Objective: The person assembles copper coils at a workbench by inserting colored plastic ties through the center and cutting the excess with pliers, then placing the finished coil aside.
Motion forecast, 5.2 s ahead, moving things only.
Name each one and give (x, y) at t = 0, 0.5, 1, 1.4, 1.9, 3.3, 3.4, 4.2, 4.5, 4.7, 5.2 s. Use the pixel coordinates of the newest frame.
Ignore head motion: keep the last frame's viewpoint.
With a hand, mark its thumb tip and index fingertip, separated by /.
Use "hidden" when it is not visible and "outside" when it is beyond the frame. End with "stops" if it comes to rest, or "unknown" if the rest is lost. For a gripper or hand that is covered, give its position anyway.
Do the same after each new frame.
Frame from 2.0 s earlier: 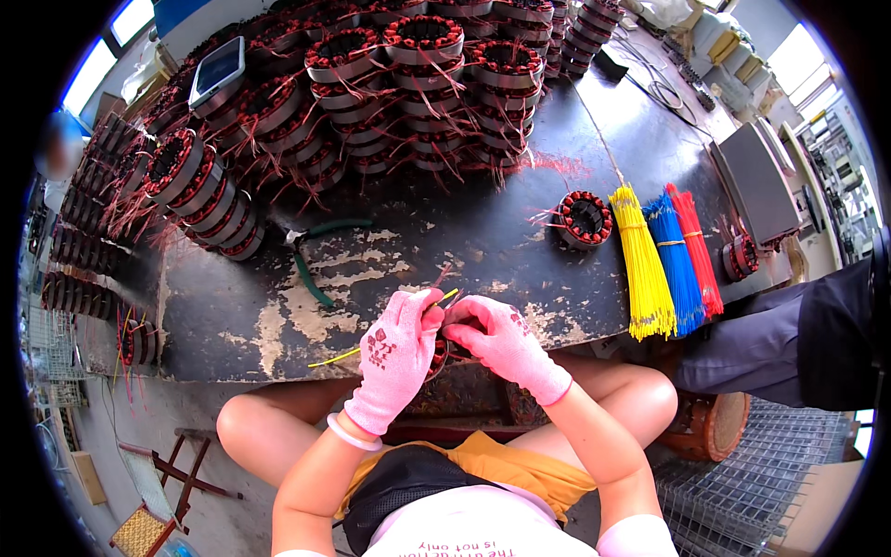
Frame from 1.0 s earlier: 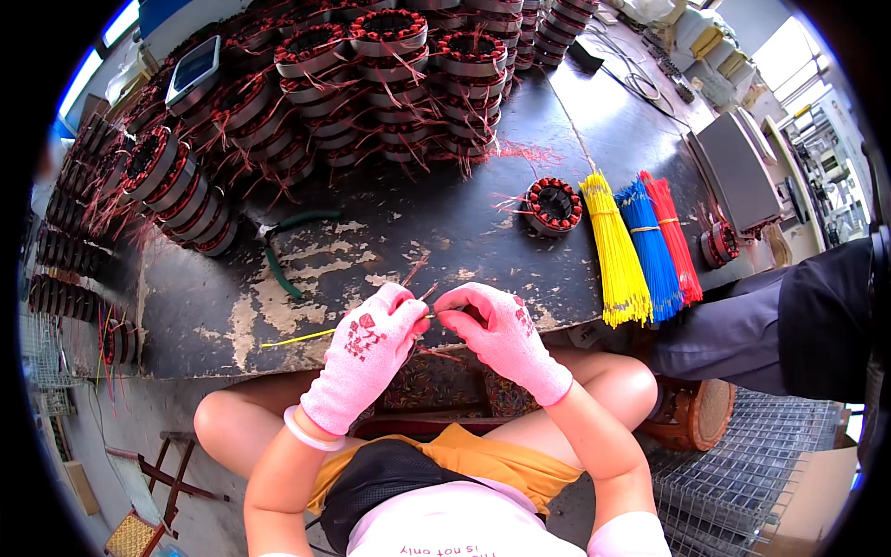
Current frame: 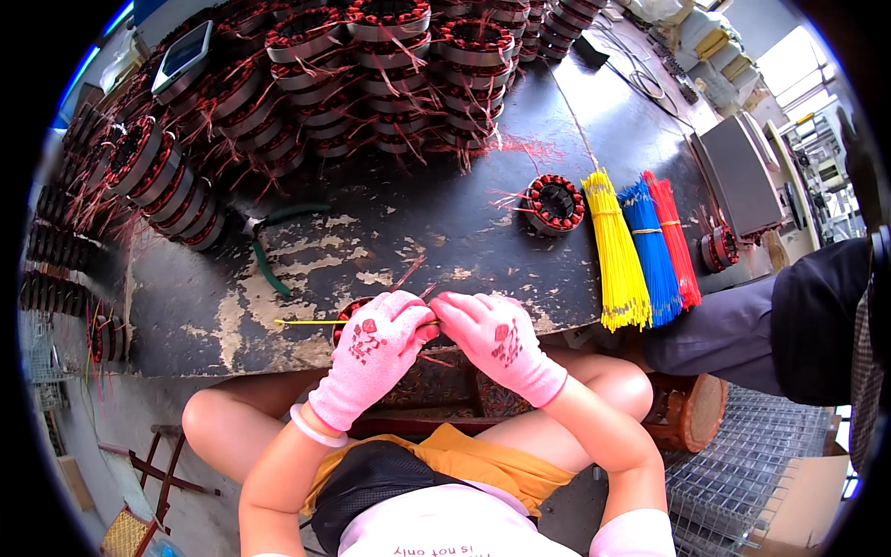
copper-wound stator coil: (356, 320) (352, 319) (355, 314) (358, 309) (357, 313) (355, 316) (355, 314) (352, 316) (367, 333) (381, 347) (380, 345)
yellow plastic tie: (341, 323) (336, 323) (339, 326) (339, 326) (338, 321) (338, 318) (339, 318) (339, 320) (323, 319) (350, 332) (315, 323)
left hand: (425, 331)/(425, 317) (426, 333)/(426, 320) (426, 325)/(425, 314) (426, 327)/(426, 317) (427, 335)/(428, 322) (424, 338)/(428, 328) (422, 339)/(426, 329) (426, 336)/(424, 324) (409, 331)/(415, 314) (386, 311)/(396, 293) (383, 303)/(387, 280)
right hand: (439, 334)/(439, 308) (442, 325)/(441, 314) (441, 317)/(437, 316) (439, 316)/(442, 319) (447, 331)/(443, 335) (441, 342)/(444, 328) (441, 326)/(435, 341) (447, 342)/(433, 318) (451, 342)/(429, 324) (450, 344)/(421, 327) (665, 314)/(660, 340)

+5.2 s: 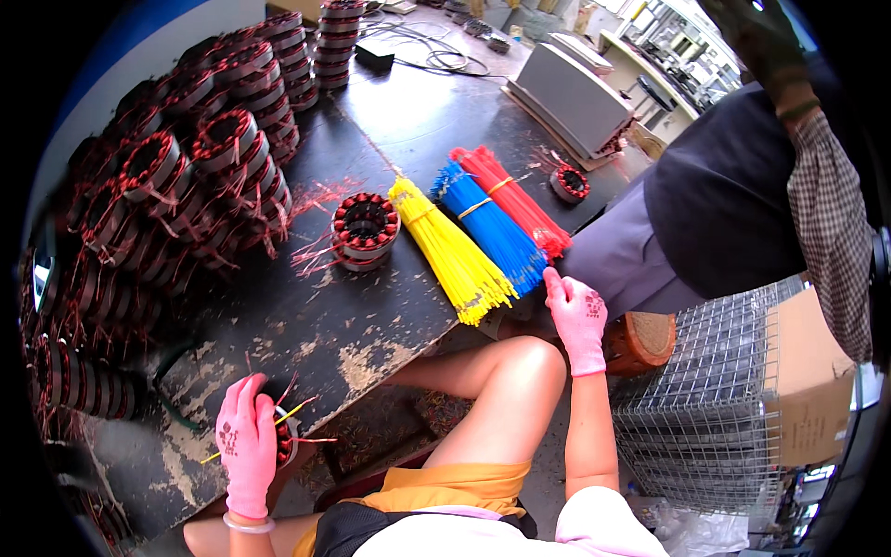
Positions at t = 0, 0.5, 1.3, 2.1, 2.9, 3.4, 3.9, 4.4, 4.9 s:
blue plastic tie: hidden hidden (556, 255) (259, 402) (259, 410) (220, 437) (234, 445) stops
left hand: (262, 402)/(257, 381) (258, 401)/(253, 380) (267, 403)/(254, 378) (260, 408)/(258, 387) (274, 407)/(265, 389) (288, 412)/(281, 399) (297, 416)/(287, 404) (301, 415)/(293, 406) (302, 416)/(294, 408)
right hand: (536, 275)/(547, 300) (531, 266)/(543, 280) (573, 272)/(575, 276) (284, 387)/(314, 397) (296, 397)/(297, 392) (307, 402)/(297, 392) (299, 393)/(297, 391) (320, 409)/(301, 388) (311, 404)/(307, 394)

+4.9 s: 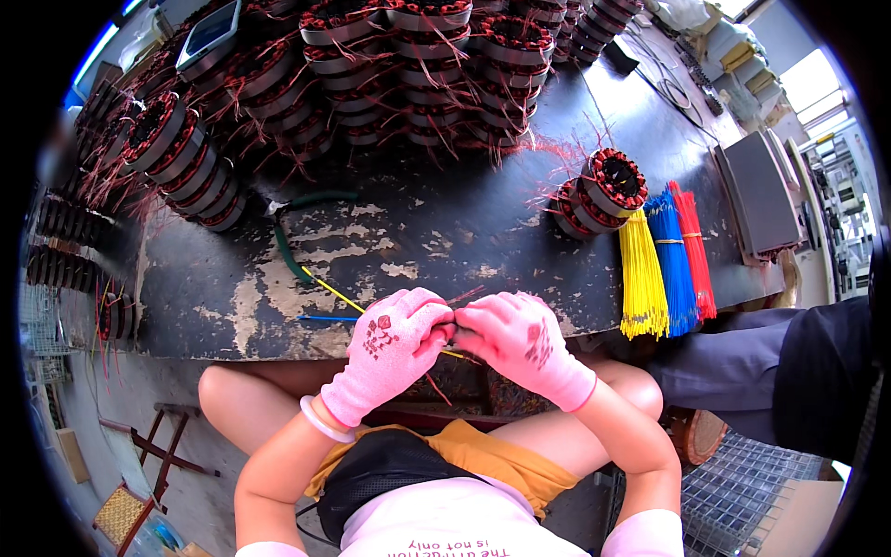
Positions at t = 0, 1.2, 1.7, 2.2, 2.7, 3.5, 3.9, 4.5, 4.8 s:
red plastic tie: hidden hidden hidden hidden hidden hidden hidden (523, 321) (294, 336)
left hand: (444, 331)/(444, 319) (440, 335)/(449, 322) (443, 338)/(450, 326) (439, 338)/(448, 328) (438, 339)/(447, 325) (399, 326)/(413, 307) (392, 322)/(407, 303) (508, 409)/(539, 399) (414, 348)/(434, 323)
right hand: (465, 326)/(464, 314) (468, 335)/(479, 308) (494, 360)/(516, 355) (469, 338)/(476, 324) (463, 340)/(468, 323) (667, 291)/(674, 283) (705, 302)/(703, 302) (565, 426)/(582, 417) (498, 343)/(500, 321)

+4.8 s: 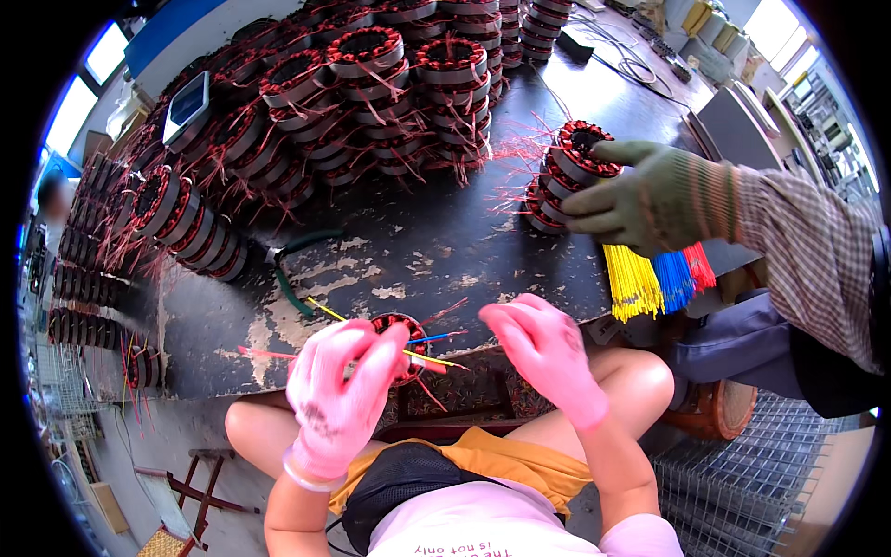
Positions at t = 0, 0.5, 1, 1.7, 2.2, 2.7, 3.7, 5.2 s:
red plastic tie: (292, 358) (386, 338) (337, 353) (353, 349) (355, 345) stops
left hand: (400, 358)/(409, 332) (418, 329)/(415, 306) (425, 338)/(427, 322) (439, 344)/(438, 329) (442, 343)/(441, 329) (437, 343)/(441, 330) (439, 345)/(445, 333) (438, 349)/(446, 337)
right hand: (484, 345)/(484, 324) (449, 332)/(445, 320) (449, 323)/(444, 315) (461, 342)/(454, 308) (465, 344)/(458, 322) (466, 333)/(467, 310) (462, 336)/(463, 326) (465, 348)/(464, 332)

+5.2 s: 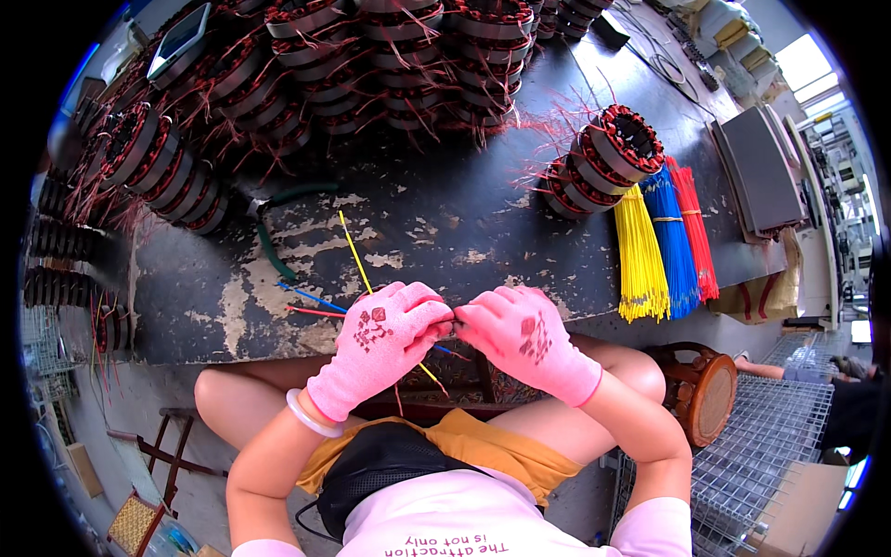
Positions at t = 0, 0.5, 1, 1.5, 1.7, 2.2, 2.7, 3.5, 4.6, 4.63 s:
copper-wound stator coil: hidden hidden (392, 325) (409, 331) (413, 330) (353, 287) (339, 266) hidden (340, 268) (341, 268)
yellow plastic tie: (369, 290) (369, 290) (369, 290) (369, 290) (369, 290) (357, 289) (334, 259) hidden (338, 270) (338, 270)
blue plastic tie: (330, 305) (330, 305) (330, 305) (330, 305) (338, 299) (358, 282) (354, 264) hidden (350, 256) (350, 256)
red plastic tie: (344, 315) (345, 316) (413, 318) (396, 294) (389, 284) (373, 261) (358, 251) hidden (339, 254) (340, 254)
green-handled cutting pliers: (273, 217) (273, 217) (273, 217) (273, 217) (278, 224) (440, 215) (452, 302) (437, 291) stops
left hand: (434, 330)/(444, 318) (439, 329)/(442, 318) (384, 386)/(411, 300) (419, 368)/(410, 298) (425, 363)/(412, 293) (375, 330)/(361, 254) (337, 315)/(357, 233) unknown
right hand: (463, 331)/(464, 314) (461, 331)/(450, 307) (475, 325)/(439, 312) (294, 248)/(331, 180) (294, 265)/(325, 187) (463, 240)/(427, 234) (456, 306)/(439, 328) (439, 300)/(429, 319) (440, 284)/(432, 311) (439, 283)/(432, 310)

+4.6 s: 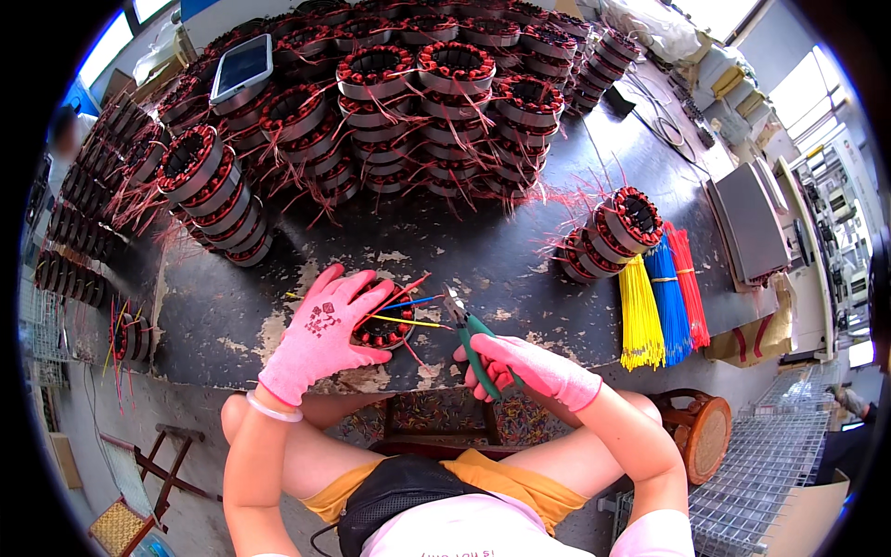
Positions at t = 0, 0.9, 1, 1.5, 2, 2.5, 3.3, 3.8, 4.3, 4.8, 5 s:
copper-wound stator coil: (381, 316) (384, 315) (383, 316) (379, 317) (376, 313) (365, 322) (247, 349) (103, 357) (121, 326) (117, 319) (124, 325)
yellow plastic tie: (383, 317) (379, 317) (379, 318) (382, 312) (378, 306) (366, 313) (251, 333) (98, 343) (115, 307) (114, 298) (110, 311)
blue plastic tie: (394, 306) (392, 300) (391, 301) (379, 298) (371, 296) (360, 299) (241, 336) (88, 340) (106, 313) (104, 306) hidden
red plastic tie: (384, 304) (373, 311) (372, 312) (365, 336) (366, 338) (353, 343) (235, 336) (91, 363) (106, 320) (106, 316) hidden
green-handled cutting pliers: (473, 338) (477, 340) (476, 341) (485, 329) (464, 347) (479, 327) (316, 250) stops
left hand: (379, 358)/(387, 285) (390, 357)/(377, 280) (390, 357)/(378, 280) (394, 349)/(359, 281) (399, 341)/(347, 284) (378, 350)/(331, 289) (272, 367)/(222, 323) (127, 372)/(81, 341) (131, 326)/(103, 305) (122, 311)/(105, 295) (91, 316)/(75, 305)
right hand: (474, 335)/(461, 359) (477, 341)/(463, 362) (477, 341)/(464, 362) (487, 326)/(465, 352) (471, 337)/(450, 370) (477, 340)/(470, 339) (394, 370)/(373, 328) (437, 328)/(428, 301) (447, 331)/(434, 306) (442, 331)/(430, 308) (525, 300)/(528, 269)

